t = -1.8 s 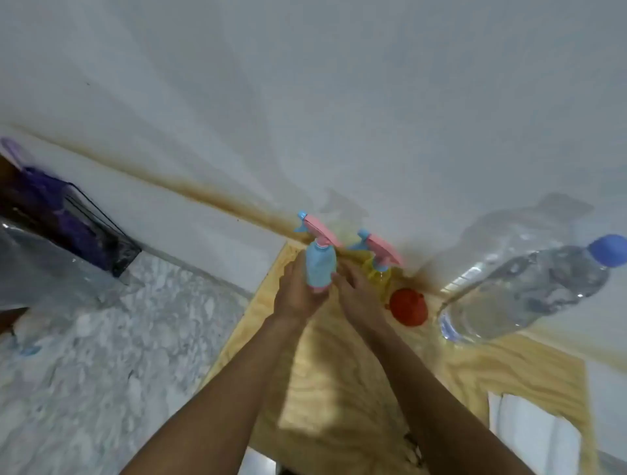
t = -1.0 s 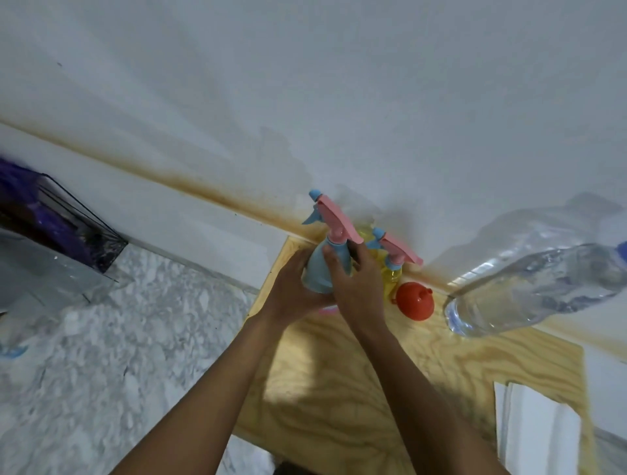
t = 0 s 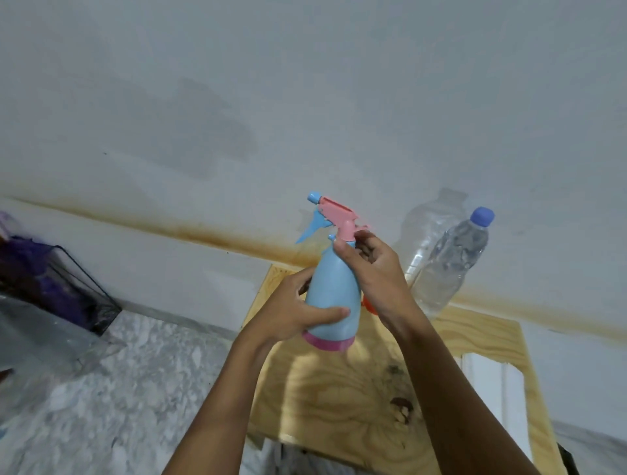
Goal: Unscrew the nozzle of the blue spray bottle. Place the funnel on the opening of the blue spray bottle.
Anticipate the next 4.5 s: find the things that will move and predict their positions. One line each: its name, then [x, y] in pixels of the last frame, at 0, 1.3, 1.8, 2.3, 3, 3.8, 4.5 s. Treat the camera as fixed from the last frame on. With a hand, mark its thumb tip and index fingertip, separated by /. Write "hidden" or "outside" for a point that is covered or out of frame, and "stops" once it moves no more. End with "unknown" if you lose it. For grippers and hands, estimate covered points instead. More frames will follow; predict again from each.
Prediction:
blue spray bottle body: [333, 296] [340, 300] [338, 318] [332, 345] [331, 348] [339, 350] [341, 347]
pink and blue spray nozzle: [337, 217] [359, 225] [454, 189] [398, 318] [378, 334] stops
red plastic funnel: [368, 305] [368, 305] [368, 305] [368, 305] [368, 305] [377, 298] [385, 302]
left hand: [348, 308]/[343, 273] [365, 315]/[344, 273] [357, 339]/[335, 301] [354, 363]/[327, 331] [347, 354]/[332, 327] [357, 355]/[341, 331] [364, 356]/[339, 316]
right hand: [333, 240]/[334, 234] [355, 241]/[353, 240] [445, 217]/[438, 205] [403, 320]/[395, 324] [380, 345]/[380, 345] [382, 293]/[390, 287] [402, 284]/[404, 277]

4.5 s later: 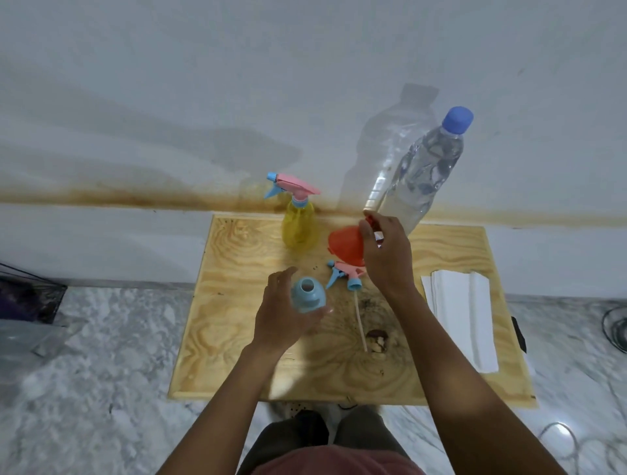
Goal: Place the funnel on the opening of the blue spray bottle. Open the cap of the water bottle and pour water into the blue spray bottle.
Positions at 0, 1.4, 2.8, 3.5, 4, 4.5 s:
red plastic funnel: [348, 244] [311, 283] [323, 284] stops
clear plastic water bottle: [418, 182] [418, 182] [418, 182] [422, 190] [439, 232] [438, 255]
blue bottle cap: [458, 119] [458, 119] [458, 119] [456, 125] [482, 165] [481, 200]
left hand: [332, 308]/[298, 269] [291, 271]/[286, 268] [408, 183]/[388, 160] [452, 167]/[432, 134] [472, 212]/[460, 176] [478, 241]/[457, 200]
right hand: [365, 221]/[366, 211] [326, 256]/[315, 248] [428, 223]/[448, 204] [427, 181]/[441, 162] [442, 228]/[461, 196] [439, 262]/[454, 222]

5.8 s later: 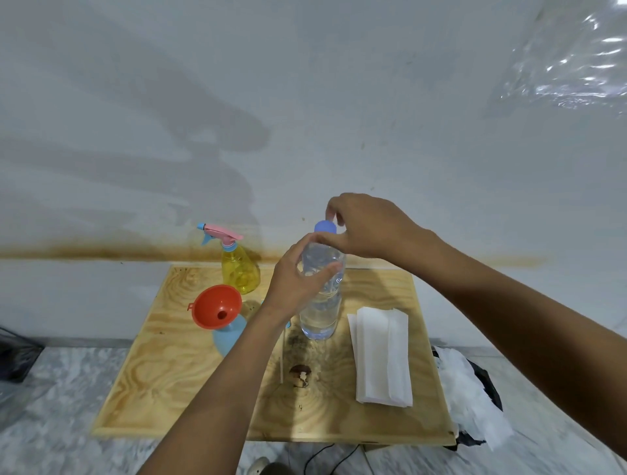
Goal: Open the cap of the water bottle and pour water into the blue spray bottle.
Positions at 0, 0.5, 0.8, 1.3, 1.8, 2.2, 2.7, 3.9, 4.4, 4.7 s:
clear plastic water bottle: [321, 287] [322, 287] [323, 287] [322, 287] [323, 283] [323, 282] [323, 283] [310, 268] [293, 318] [292, 339]
blue bottle cap: [325, 228] [326, 227] [327, 228] [327, 227] [351, 334] [326, 360] [328, 359] [328, 359] hidden hidden
left hand: [340, 263]/[331, 244] [341, 263]/[332, 239] [346, 262]/[325, 235] [341, 262]/[330, 237] [341, 264]/[326, 237] [339, 265]/[328, 240] [344, 266]/[323, 238] [221, 255]/[210, 239] [198, 298]/[199, 292] [197, 301]/[202, 294]
right hand: [312, 234]/[327, 216] [313, 234]/[323, 212] [316, 235]/[323, 221] [316, 234]/[320, 219] [343, 340]/[347, 322] [327, 364]/[324, 355] [332, 313]/[347, 293] [293, 252]/[317, 207] [261, 294]/[274, 250] [257, 309]/[266, 267]

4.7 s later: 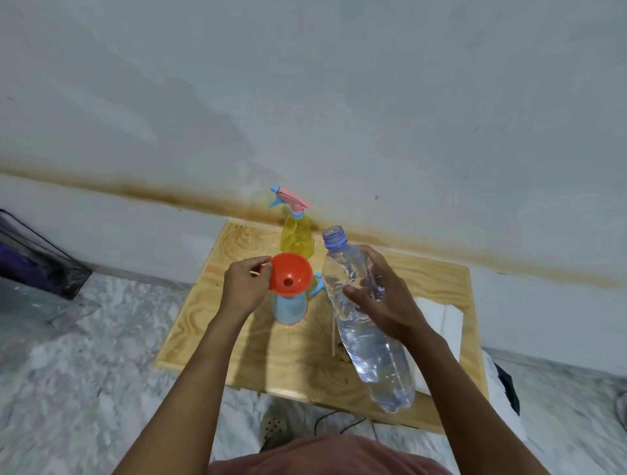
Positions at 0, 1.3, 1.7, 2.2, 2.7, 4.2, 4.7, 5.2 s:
clear plastic water bottle: [367, 322] [369, 352] [372, 356] [373, 356] [373, 355] [373, 358] [366, 328] [388, 253]
right hand: [342, 288]/[354, 246] [330, 305]/[333, 272] [330, 305]/[331, 275] [330, 303]/[330, 276] [329, 299]/[332, 271] [325, 303]/[324, 283] [344, 290]/[348, 254] [381, 229]/[415, 202]

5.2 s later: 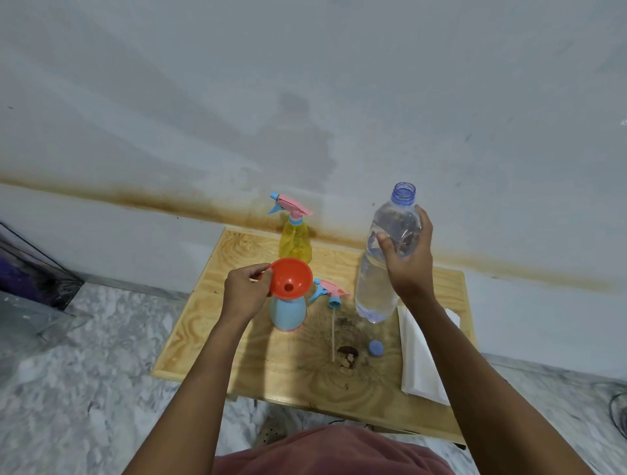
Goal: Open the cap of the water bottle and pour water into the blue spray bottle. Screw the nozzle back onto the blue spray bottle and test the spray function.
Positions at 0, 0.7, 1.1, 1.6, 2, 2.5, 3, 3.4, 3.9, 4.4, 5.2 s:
pink and blue spray nozzle: [330, 291] [330, 291] [330, 291] [330, 291] [330, 291] [330, 291] [330, 291] [330, 291] [325, 287] [323, 261] [309, 240]
red plastic funnel: [289, 278] [289, 280] [290, 280] [290, 281] [294, 282] [331, 306] [319, 342] stops
left hand: [268, 270]/[271, 265] [268, 271]/[270, 264] [269, 270]/[272, 264] [262, 268]/[268, 260] [293, 305]/[285, 287] [295, 301]/[291, 281] [295, 301]/[290, 282] [295, 300]/[290, 281] [295, 300]/[290, 281] [294, 307]/[289, 282] [302, 318]/[290, 286]
right hand: [379, 233]/[412, 208] [386, 238]/[424, 222] [375, 265]/[419, 257] [308, 274]/[308, 275] [312, 274]/[310, 271] [346, 305]/[347, 299] [336, 339]/[335, 336] [337, 337]/[342, 335] [330, 297]/[341, 298] [328, 277]/[334, 271] [306, 250]/[312, 242]

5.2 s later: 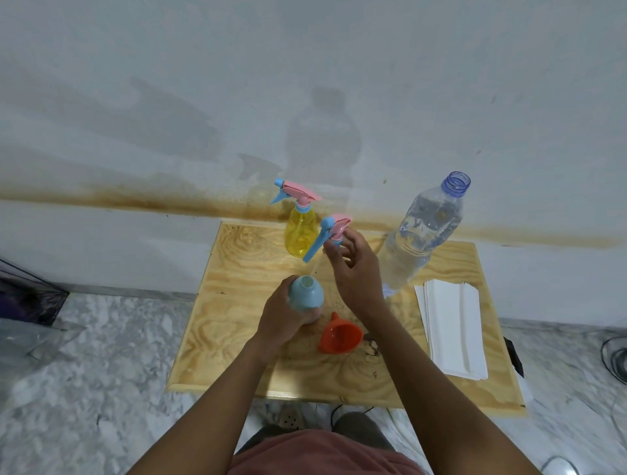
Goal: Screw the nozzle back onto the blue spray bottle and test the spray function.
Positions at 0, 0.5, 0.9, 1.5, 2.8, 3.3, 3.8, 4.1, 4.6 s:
blue spray bottle body: [307, 297] [308, 293] [308, 287] [300, 271] [305, 280] [299, 288] [302, 306] [309, 315] [320, 322]
pink and blue spray nozzle: [335, 230] [316, 239] [309, 226] [303, 194] [297, 200] [299, 209] [298, 219] [299, 226] [311, 244]
left hand: [324, 312]/[306, 279] [326, 295]/[305, 272] [324, 284]/[311, 264] [321, 263]/[309, 233] [328, 266]/[315, 240] [326, 276]/[317, 242] [323, 294]/[321, 261] [325, 303]/[325, 270] [282, 302]/[271, 281]
right hand: [326, 241]/[330, 231] [311, 254]/[307, 249] [307, 244]/[307, 237] [309, 217]/[310, 209] [300, 218]/[306, 208] [296, 225]/[297, 232] [300, 241]/[288, 242] [295, 248]/[288, 243] [293, 246]/[287, 253]

